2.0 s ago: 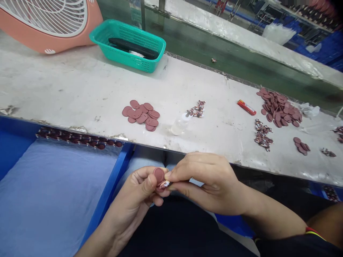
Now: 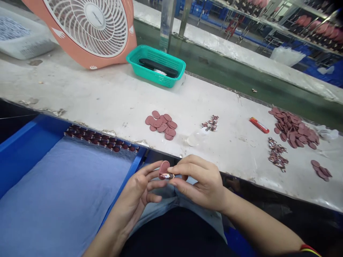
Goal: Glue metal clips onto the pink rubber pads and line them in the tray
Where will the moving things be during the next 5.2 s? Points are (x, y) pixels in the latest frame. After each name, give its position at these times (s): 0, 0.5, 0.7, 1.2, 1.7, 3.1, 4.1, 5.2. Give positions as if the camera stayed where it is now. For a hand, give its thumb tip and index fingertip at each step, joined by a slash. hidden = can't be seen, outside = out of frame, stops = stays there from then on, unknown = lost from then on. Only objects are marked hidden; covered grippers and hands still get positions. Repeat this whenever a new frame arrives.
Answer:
pink rubber pad: (165, 168) (124, 167) (119, 161) hidden hidden hidden hidden hidden
small maroon and white clip piece: (167, 176) (116, 177) (109, 168) hidden hidden hidden hidden hidden
clear glue bottle with needle tip: (196, 138) (196, 138) (196, 138) (196, 138) (196, 138) (213, 159) (247, 170) (221, 190)
pink rubber pad: hidden hidden hidden hidden hidden (188, 168) (158, 175) (164, 180)
left hand: (148, 176)/(160, 170) (122, 175)/(120, 178) (116, 163)/(116, 165) (122, 152)/(118, 154) (124, 149)/(117, 152) (196, 173)/(184, 173) (155, 177)/(159, 166) (164, 185)/(166, 170)
right hand: (172, 182)/(168, 175) (123, 182)/(123, 177) (126, 190)/(127, 183) (161, 180)/(158, 178) (170, 176)/(166, 173) (195, 164)/(201, 153) (244, 177)/(234, 143) (223, 203)/(208, 174)

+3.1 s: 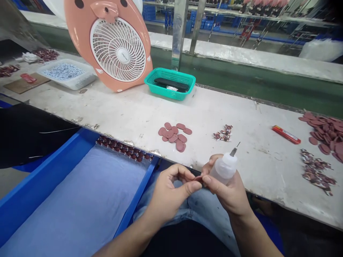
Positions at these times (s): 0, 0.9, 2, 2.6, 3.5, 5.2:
clear glue bottle with needle tip: (223, 171) (260, 186) (227, 203) (232, 204) (230, 204) (207, 149)
pink rubber pad: (197, 178) (169, 182) (173, 188) (172, 188) (173, 189) hidden
left hand: (204, 184)/(193, 183) (166, 183)/(170, 174) (173, 193)/(176, 179) stops
right hand: (204, 175)/(210, 164) (256, 192)/(244, 156) (229, 216)/(214, 186) (231, 218)/(217, 186) (230, 212)/(218, 185) (246, 82)/(249, 80)

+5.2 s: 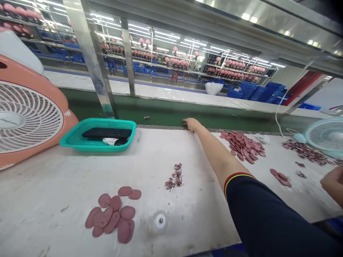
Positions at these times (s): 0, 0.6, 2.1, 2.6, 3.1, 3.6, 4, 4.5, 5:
small maroon and white clip piece: hidden (189, 191) hidden hidden hidden outside outside outside outside
right hand: (181, 122)/(183, 120) (189, 202)/(184, 193) unknown

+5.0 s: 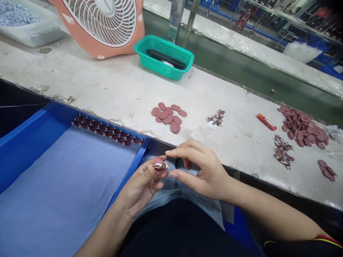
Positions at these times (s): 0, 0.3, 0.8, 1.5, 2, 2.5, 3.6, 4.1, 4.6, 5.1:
clear glue bottle with needle tip: (202, 133) (202, 133) (202, 133) (202, 133) (202, 133) (197, 135) (245, 162) (247, 185) (242, 184) (241, 182)
pink rubber pad: (158, 164) (158, 164) (147, 150) (125, 146) hidden hidden hidden hidden hidden hidden
small maroon and white clip piece: (161, 166) (163, 168) (140, 160) (122, 149) hidden hidden hidden hidden hidden hidden
pink rubber pad: hidden hidden hidden hidden hidden (174, 128) (171, 153) (178, 166) stops
left hand: (155, 166)/(161, 160) (155, 166)/(165, 160) (145, 167)/(137, 163) (130, 146)/(127, 148) (133, 144)/(128, 147) (171, 145)/(179, 130) (173, 148)/(171, 144) (177, 168)/(178, 156) stops
right hand: (171, 174)/(167, 155) (167, 174)/(160, 165) (147, 164)/(146, 156) (160, 177)/(158, 175) (169, 172)/(165, 169) (197, 138)/(203, 126) (244, 169)/(231, 149) (262, 203)/(240, 166) (251, 200)/(231, 166) (249, 196)/(234, 164)

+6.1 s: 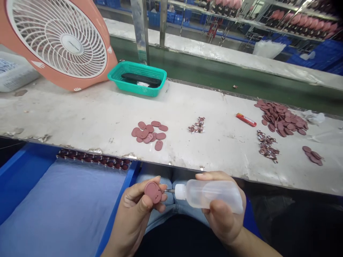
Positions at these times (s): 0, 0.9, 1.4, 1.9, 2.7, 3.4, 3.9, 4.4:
clear glue bottle with needle tip: (211, 195) (186, 149) stops
pink rubber pad: (153, 193) hidden hidden (154, 165) (155, 203) (158, 201) (156, 201) (155, 213)
small maroon and white clip piece: hidden hidden hidden (234, 80) (165, 195) (165, 199) (162, 204) (164, 233)
right hand: (210, 202)/(199, 180) (243, 81)/(243, 82) (252, 82)/(256, 83) (232, 83)/(224, 85) (165, 203)/(162, 196) (167, 206)/(162, 203) (166, 205)/(160, 209) (171, 227)/(158, 231)

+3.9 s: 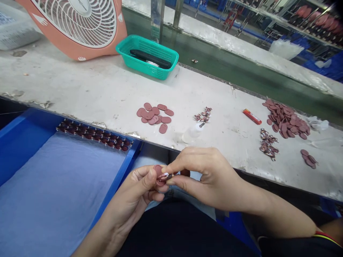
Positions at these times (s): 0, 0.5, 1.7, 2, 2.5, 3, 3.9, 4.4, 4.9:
pink rubber pad: (159, 174) (159, 183) (156, 173) (151, 168) (143, 157) (138, 158) (147, 159) (157, 169) (168, 185)
small maroon and white clip piece: (166, 176) (168, 199) (160, 177) (153, 169) (138, 165) (106, 166) (167, 161) (177, 160) (159, 149)
left hand: (163, 169)/(164, 175) (162, 187)/(168, 188) (156, 167)/(162, 175) (146, 165)/(154, 166) (126, 170)/(123, 167) (109, 165)/(107, 167) (144, 162)/(152, 160) (153, 169)/(160, 163) (169, 181)/(170, 180)
right hand: (169, 178)/(164, 180) (175, 195)/(164, 196) (163, 189)/(153, 171) (160, 175)/(153, 163) (145, 169)/(142, 162) (131, 172)/(129, 167) (169, 165)/(164, 158) (174, 166)/(172, 160) (159, 156)/(157, 149)

